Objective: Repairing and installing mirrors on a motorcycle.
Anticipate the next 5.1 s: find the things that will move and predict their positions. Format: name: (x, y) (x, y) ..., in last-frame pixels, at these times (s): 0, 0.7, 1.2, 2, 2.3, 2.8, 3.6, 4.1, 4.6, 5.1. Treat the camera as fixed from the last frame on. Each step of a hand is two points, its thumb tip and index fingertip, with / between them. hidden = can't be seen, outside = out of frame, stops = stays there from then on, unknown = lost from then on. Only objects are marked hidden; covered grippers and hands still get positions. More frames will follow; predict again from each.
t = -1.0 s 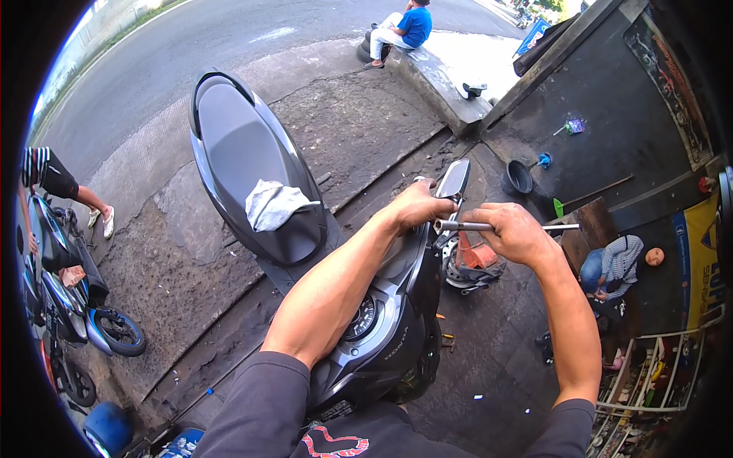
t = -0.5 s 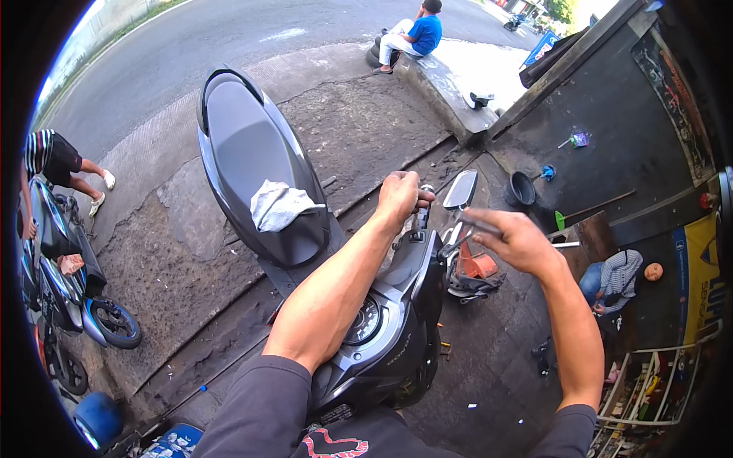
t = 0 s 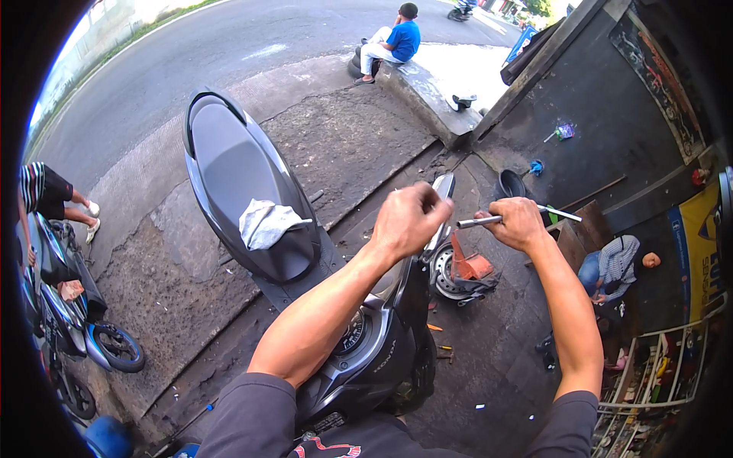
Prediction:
metal T-handle socket wrench: (513, 215) (497, 212) (479, 198) (490, 212) (505, 232) (513, 231) (502, 227) (510, 235) (512, 238) (517, 240)
left hand: (444, 211)/(426, 204) (445, 243)/(435, 238) (443, 247)/(421, 243) (443, 227)/(417, 214) (448, 231)/(425, 218) (408, 195)/(407, 202) (415, 194)/(405, 189) (417, 224)/(405, 218) (417, 224)/(404, 218) (425, 222)/(414, 217)
right hand: (477, 218)/(501, 220) (469, 213)/(490, 216) (452, 199)/(467, 198) (469, 204)/(470, 198) (488, 220)/(487, 204) (495, 219)/(491, 198) (486, 215)/(486, 195) (493, 220)/(496, 194) (493, 222)/(499, 193) (501, 224)/(506, 193)

